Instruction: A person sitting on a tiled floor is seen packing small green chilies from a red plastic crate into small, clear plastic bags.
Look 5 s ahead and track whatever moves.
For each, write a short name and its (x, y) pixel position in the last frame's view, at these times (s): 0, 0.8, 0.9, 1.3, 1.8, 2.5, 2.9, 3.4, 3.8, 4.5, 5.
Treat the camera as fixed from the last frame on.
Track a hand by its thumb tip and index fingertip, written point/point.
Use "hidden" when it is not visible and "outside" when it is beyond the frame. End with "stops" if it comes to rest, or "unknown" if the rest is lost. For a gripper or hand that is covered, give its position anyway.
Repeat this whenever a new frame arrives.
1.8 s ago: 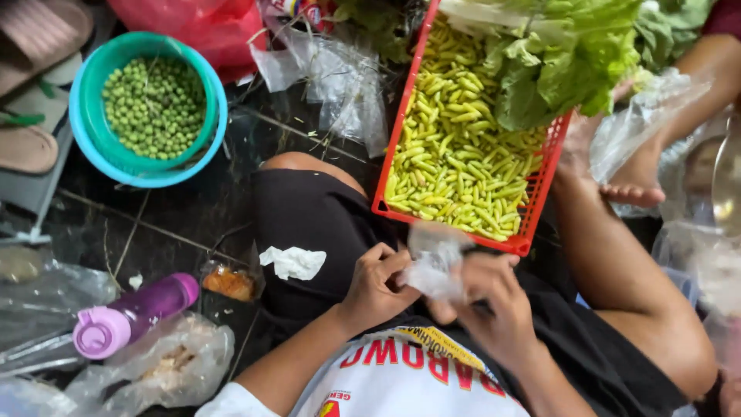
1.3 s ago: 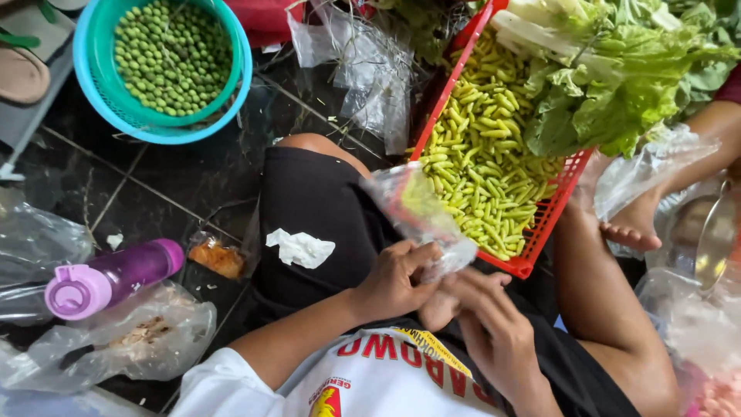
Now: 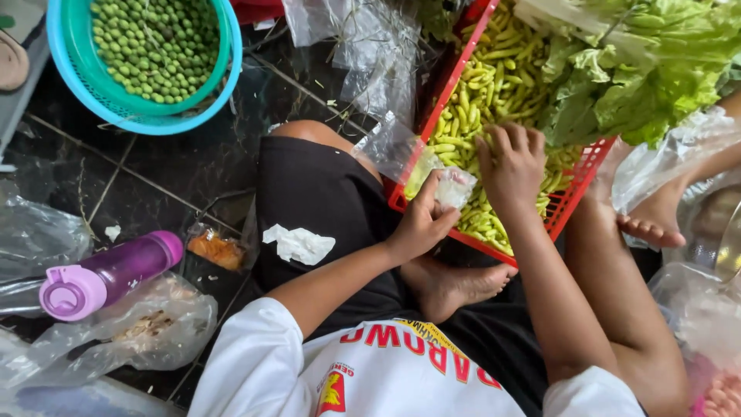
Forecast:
small clear plastic bag: (415, 164) (442, 151) (442, 151) (442, 155) (455, 143) (463, 138) (458, 136) (452, 125) (448, 134) stops
handful of green chilies: hidden (560, 190) (541, 189) (535, 186) (532, 194) (525, 192) (507, 183) (494, 174) stops
left hand: (450, 214)/(454, 182) (489, 212)/(498, 165) (491, 210)/(499, 163) (495, 203)/(505, 165) (500, 202)/(506, 167) (497, 205)/(510, 169) (495, 198)/(500, 165) (478, 197)/(499, 157) (482, 198)/(500, 161) (475, 192)/(494, 156) (477, 181)/(483, 152)
right hand: (478, 141)/(489, 129) (550, 196)/(531, 175) (536, 199)/(517, 178) (540, 179)/(520, 159) (524, 206)/(517, 179) (521, 213)/(523, 180) (492, 201)/(505, 173) (500, 186)/(494, 161) (531, 164)/(579, 135) (508, 189)/(492, 162) (510, 190)/(496, 171)

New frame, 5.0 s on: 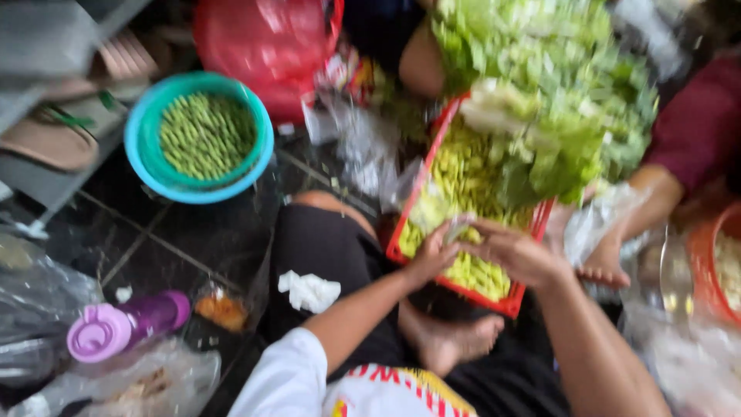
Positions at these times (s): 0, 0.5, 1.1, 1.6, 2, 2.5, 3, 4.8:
handful of green chilies: hidden hidden hidden hidden (501, 236) (475, 231) (460, 226) (457, 228)
right hand: (482, 246)/(469, 232) (478, 253)/(473, 224) (494, 233)/(481, 220) (467, 246)/(477, 230) (494, 238)/(498, 221) (483, 228)/(475, 215) (470, 229)/(466, 217) (539, 180)/(535, 173)

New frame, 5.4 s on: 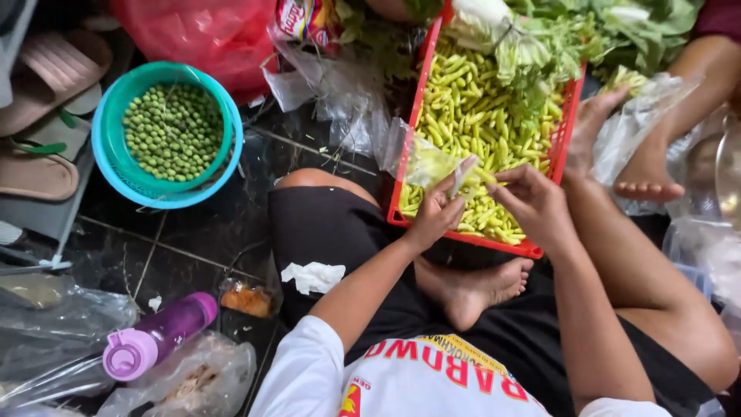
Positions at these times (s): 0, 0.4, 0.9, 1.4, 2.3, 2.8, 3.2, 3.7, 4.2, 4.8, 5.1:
small clear plastic bag: (426, 161) (429, 168) (439, 160) (436, 166) (440, 174) (433, 157) (441, 161) (444, 162) (440, 164) (432, 167) (429, 167)
handful of green chilies: hidden hidden hidden hidden (512, 185) (485, 186) (481, 183) (478, 185) (467, 190) (482, 180) (470, 192)
left hand: (461, 201)/(469, 159) (464, 205)/(471, 168) (472, 203)/(485, 164) (474, 207)/(484, 164) (479, 214)/(484, 169) (474, 200)/(479, 161) (479, 201)/(481, 163) (479, 207)/(489, 181) (482, 206)/(486, 175) (477, 205)/(479, 168) (478, 203)/(481, 162)
right hand: (491, 194)/(497, 181) (477, 190)/(475, 179) (486, 182)/(485, 170) (492, 167)/(532, 135) (508, 187)/(502, 174) (493, 186)/(486, 156) (485, 197)/(486, 169) (492, 201)/(477, 156) (479, 200)/(471, 174) (486, 186)/(488, 170) (482, 187)/(485, 179)

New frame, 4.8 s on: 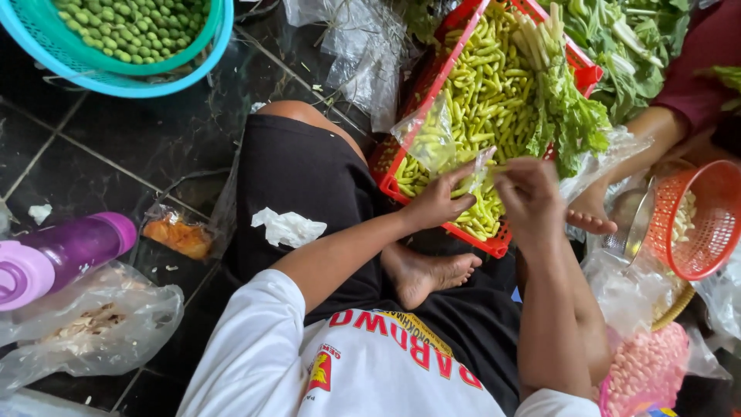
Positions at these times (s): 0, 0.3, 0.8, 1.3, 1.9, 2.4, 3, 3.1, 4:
handful of green chilies: (493, 171) (473, 179) hidden hidden hidden hidden hidden hidden hidden
handful of green chilies: hidden hidden hidden hidden hidden hidden (516, 188) (513, 185) (483, 176)
left hand: (471, 194)/(483, 158) (474, 193)/(490, 153) (474, 200)/(494, 162) (468, 199)/(488, 173) (478, 195)/(499, 152) (473, 200)/(491, 157) stops
right hand: (496, 178)/(503, 163) (487, 178)/(495, 170) (490, 176)/(500, 159) (467, 187)/(473, 177) (494, 177)/(489, 168) (469, 211)/(488, 180) (517, 194)/(523, 179) (517, 192)/(523, 176) (488, 189)/(490, 178)

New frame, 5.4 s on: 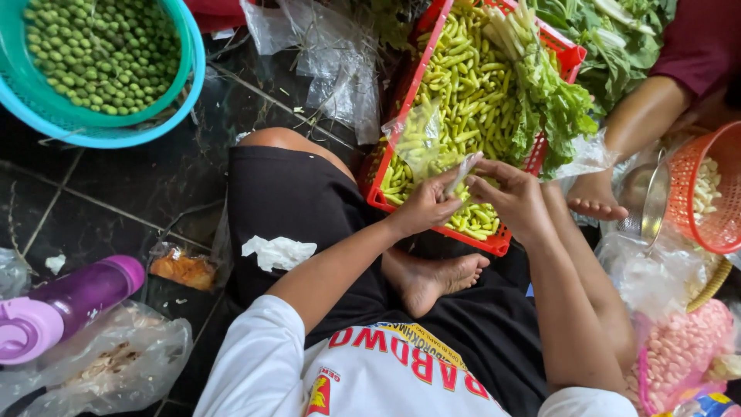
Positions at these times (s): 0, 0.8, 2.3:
small clear plastic bag: (425, 146) (425, 151) (436, 173)
handful of green chilies: (468, 181) (483, 174) hidden
left hand: (457, 200)/(472, 158) (455, 202)/(467, 154) (473, 221)/(488, 179)
right hand: (470, 182)/(473, 161) (493, 180)/(496, 159) (480, 183)/(488, 177)

